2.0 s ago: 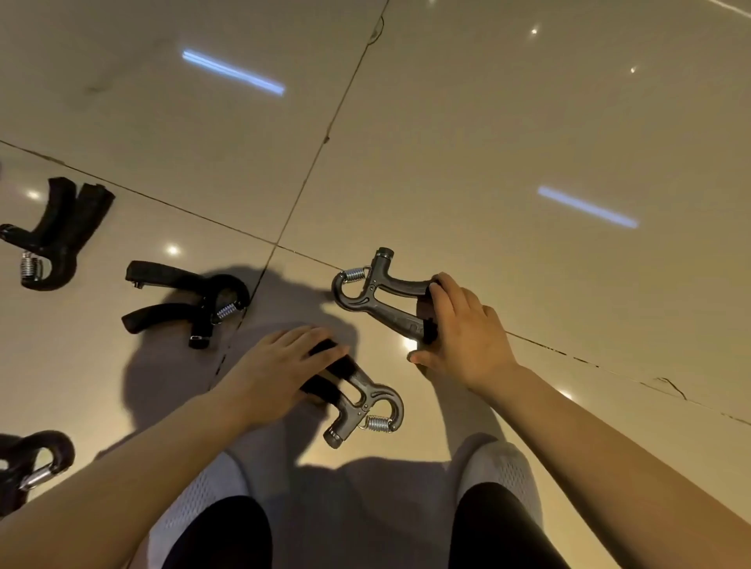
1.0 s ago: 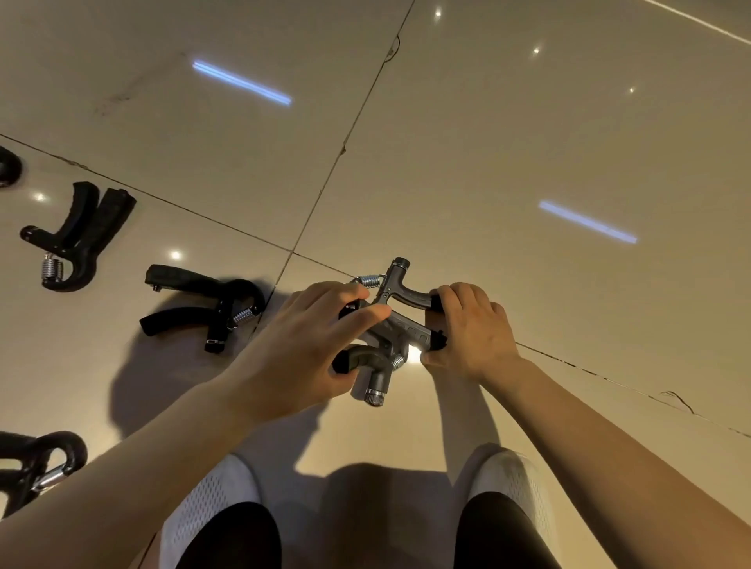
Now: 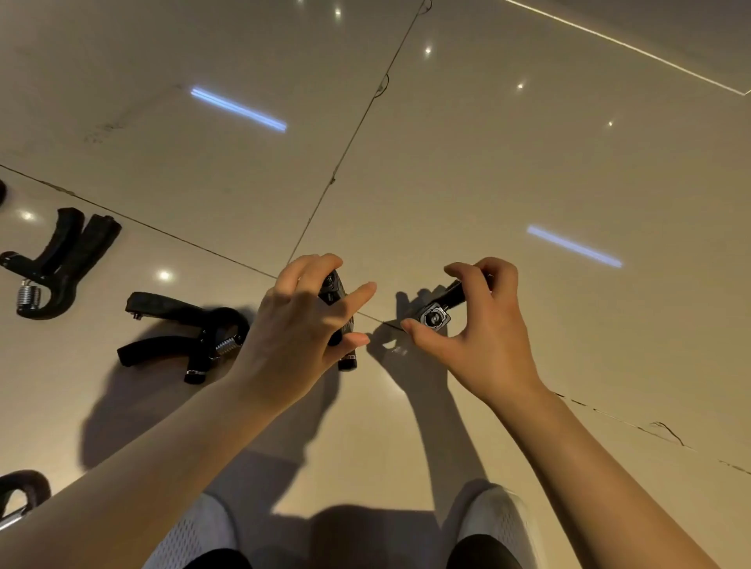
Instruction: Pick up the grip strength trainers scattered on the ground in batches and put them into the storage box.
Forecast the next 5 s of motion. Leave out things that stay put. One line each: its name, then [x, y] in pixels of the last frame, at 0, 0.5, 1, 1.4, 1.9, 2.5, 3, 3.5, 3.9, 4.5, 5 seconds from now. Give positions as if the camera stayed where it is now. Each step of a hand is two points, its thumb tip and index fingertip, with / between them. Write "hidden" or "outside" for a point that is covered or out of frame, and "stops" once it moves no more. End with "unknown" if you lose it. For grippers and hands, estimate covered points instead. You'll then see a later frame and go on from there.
gray and black grip trainer: [444, 307] [450, 294] [450, 289] [437, 275] [456, 332] hidden hidden hidden hidden hidden hidden
gray and black grip trainer: [340, 323] [348, 302] [333, 307] [321, 299] [333, 345] hidden hidden hidden hidden hidden hidden
left hand: [360, 338]/[361, 286] [369, 291]/[380, 241] [356, 311]/[353, 267] [325, 292]/[331, 250] [355, 352]/[377, 318] unknown
right hand: [406, 322]/[444, 267] [427, 292]/[442, 280] [437, 278]/[452, 258] [407, 278]/[425, 254] [428, 329]/[429, 307] unknown

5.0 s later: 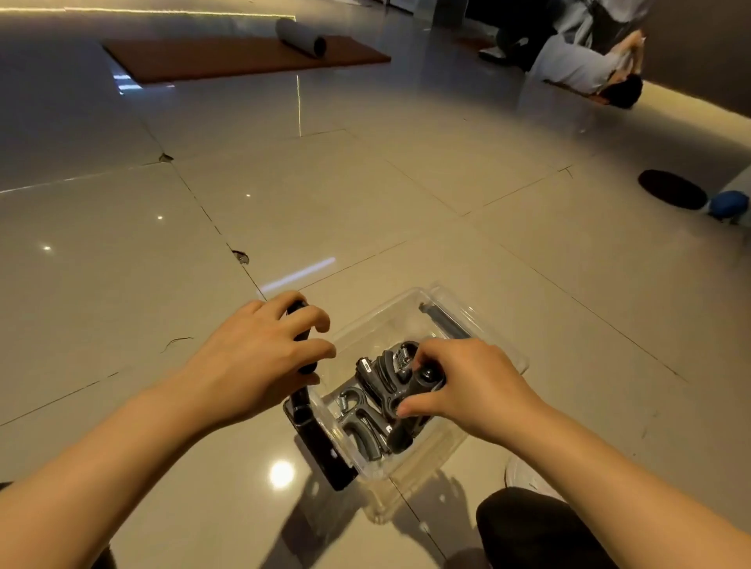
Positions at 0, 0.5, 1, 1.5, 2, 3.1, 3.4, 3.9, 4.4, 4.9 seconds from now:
gray and black grip trainer: [413, 399] [405, 357] [381, 371] [357, 383] [368, 415] [368, 416] [383, 417] stops
gray and black grip trainer: [300, 364] [304, 364] [342, 416] [341, 474] [336, 452] [351, 418] [391, 385] [391, 392] [378, 366] [378, 356]
left hand: [303, 390]/[324, 357] [305, 385]/[318, 354] [338, 425]/[337, 395] [345, 484]/[342, 463] [338, 472]/[338, 451] [354, 421]/[346, 408] [379, 403]/[378, 394] [403, 409]/[398, 400] [403, 429]/[378, 380] [393, 410]/[376, 373]
right hand: [386, 404]/[410, 368] [395, 344]/[413, 317] [370, 356]/[381, 337] [355, 368]/[370, 368] [383, 399]/[375, 390] [369, 412]/[340, 396] [389, 368]/[356, 326] [377, 420]/[345, 376] [386, 369]/[341, 353] [377, 366]/[349, 307]

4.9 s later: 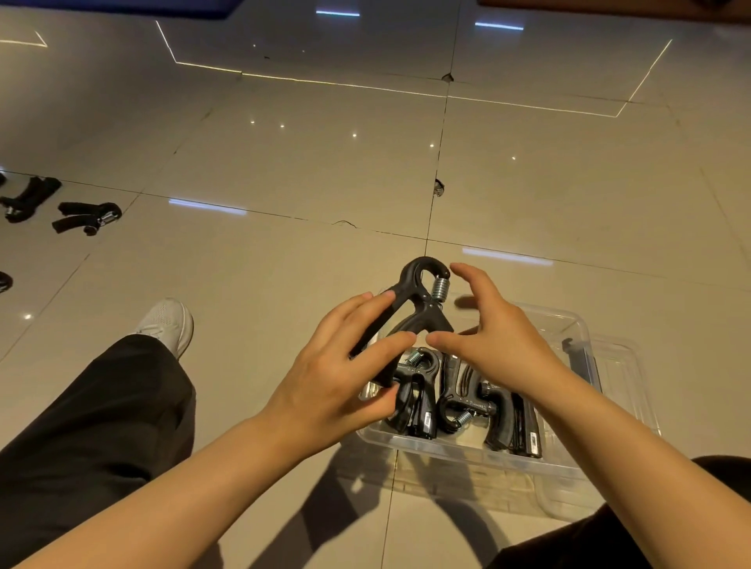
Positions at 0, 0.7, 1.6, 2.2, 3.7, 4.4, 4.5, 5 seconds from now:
gray and black grip trainer: [413, 311] [515, 391] [513, 409] [523, 423] hidden hidden hidden hidden
left hand: [398, 380]/[406, 330] [430, 410]/[409, 375] [413, 406]/[403, 383] [422, 417]/[408, 377] outside outside outside outside
right hand: [424, 332]/[447, 257] [520, 357]/[518, 355] [494, 421]/[495, 377] [473, 388]/[468, 350] outside outside outside outside

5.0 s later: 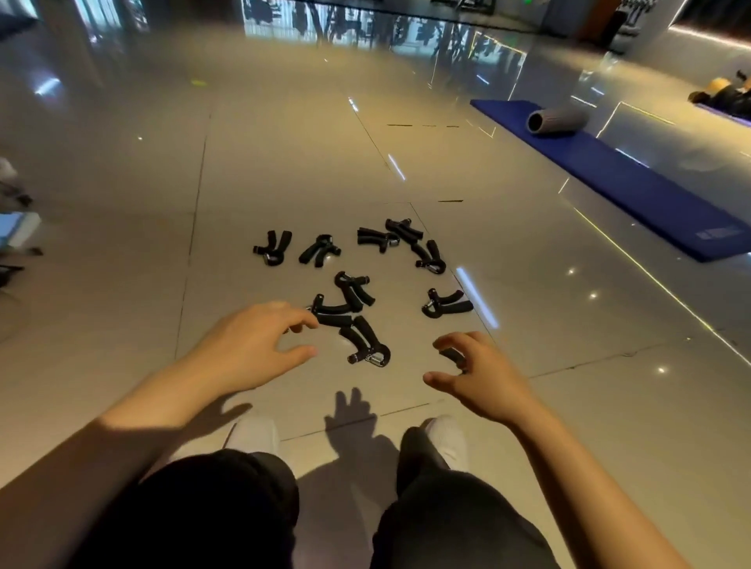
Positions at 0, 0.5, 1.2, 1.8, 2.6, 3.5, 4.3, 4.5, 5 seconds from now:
black grip trainer: [366, 343] [366, 343] [376, 362] [388, 372] [396, 332] [405, 338] [380, 267] [355, 293] [522, 507]
black grip trainer: [330, 313] [330, 313] [320, 322] [326, 340] [331, 319] [346, 314] [281, 190] [263, 267] [406, 369]
left hand: [320, 345]/[324, 318] [330, 329]/[335, 308] [325, 357]/[333, 323] [334, 357]/[337, 337] [336, 330]/[338, 312] [357, 323]/[367, 298] [296, 149]/[302, 105] [287, 235]/[292, 198] [434, 385]/[447, 349]
right hand: [418, 372]/[429, 338] [369, 334]/[372, 316] [380, 382]/[382, 368] [368, 386]/[362, 354] [385, 329]/[391, 297] [395, 340]/[402, 311] [338, 215]/[369, 149] [314, 248]/[351, 190] [506, 474]/[572, 406]

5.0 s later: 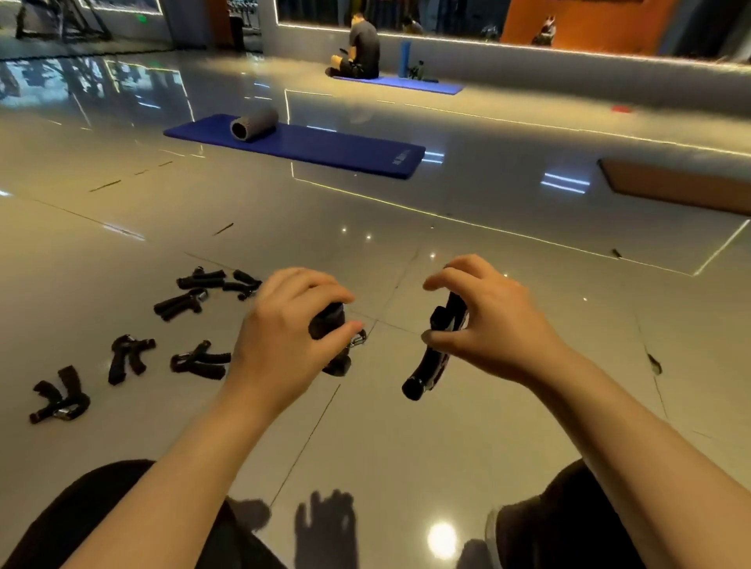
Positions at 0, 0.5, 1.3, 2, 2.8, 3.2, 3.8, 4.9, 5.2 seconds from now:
black grip trainer: [435, 350] outside outside outside hidden hidden outside outside outside
black grip trainer: [332, 338] [504, 495] outside outside hidden hidden outside outside outside
left hand: [359, 323]/[346, 305] [587, 472]/[554, 428] outside outside unknown
right hand: [420, 336]/[418, 281] [615, 524]/[647, 438] outside outside outside outside outside outside outside

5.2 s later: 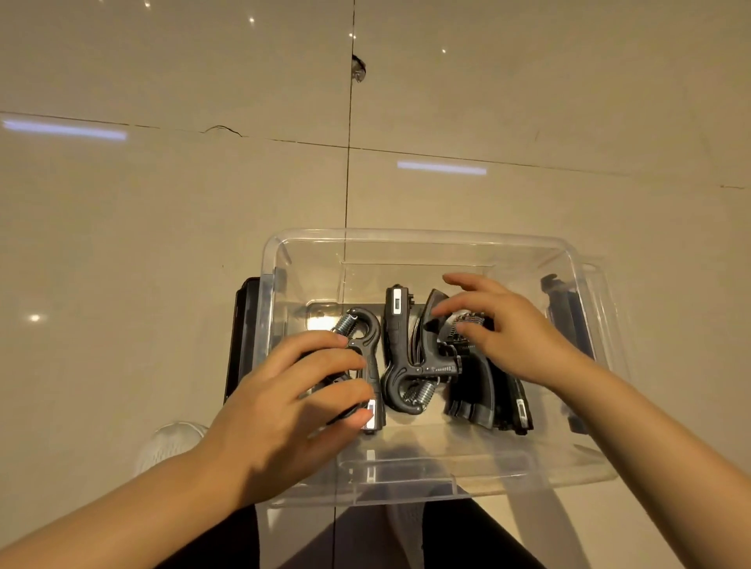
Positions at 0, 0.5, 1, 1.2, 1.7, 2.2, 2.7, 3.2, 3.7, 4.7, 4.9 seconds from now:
black grip trainer: [415, 352] [414, 353] [413, 351] [397, 313] stops
black grip trainer: [334, 393] [337, 390] [338, 392] [338, 389] [360, 379] [351, 362] [342, 373] [342, 369] [339, 370] [342, 378] [341, 381]
left hand: [369, 401]/[369, 385] [367, 402]/[366, 386] [369, 403]/[367, 386] [370, 399]/[368, 377] [386, 399]/[378, 365] [358, 436]/[343, 377] [333, 410]/[327, 325] [331, 401]/[332, 335] [332, 400]/[333, 337] [328, 393]/[334, 347] [320, 392]/[332, 351]
right hand: [454, 325]/[428, 311] [436, 386]/[419, 313] [440, 391]/[422, 319] [424, 367]/[423, 300] [374, 411]/[355, 334] [393, 375]/[368, 328] [372, 341]/[353, 339] [358, 374]/[345, 345] [335, 419]/[319, 334] [301, 410]/[317, 346] [302, 377]/[311, 340]

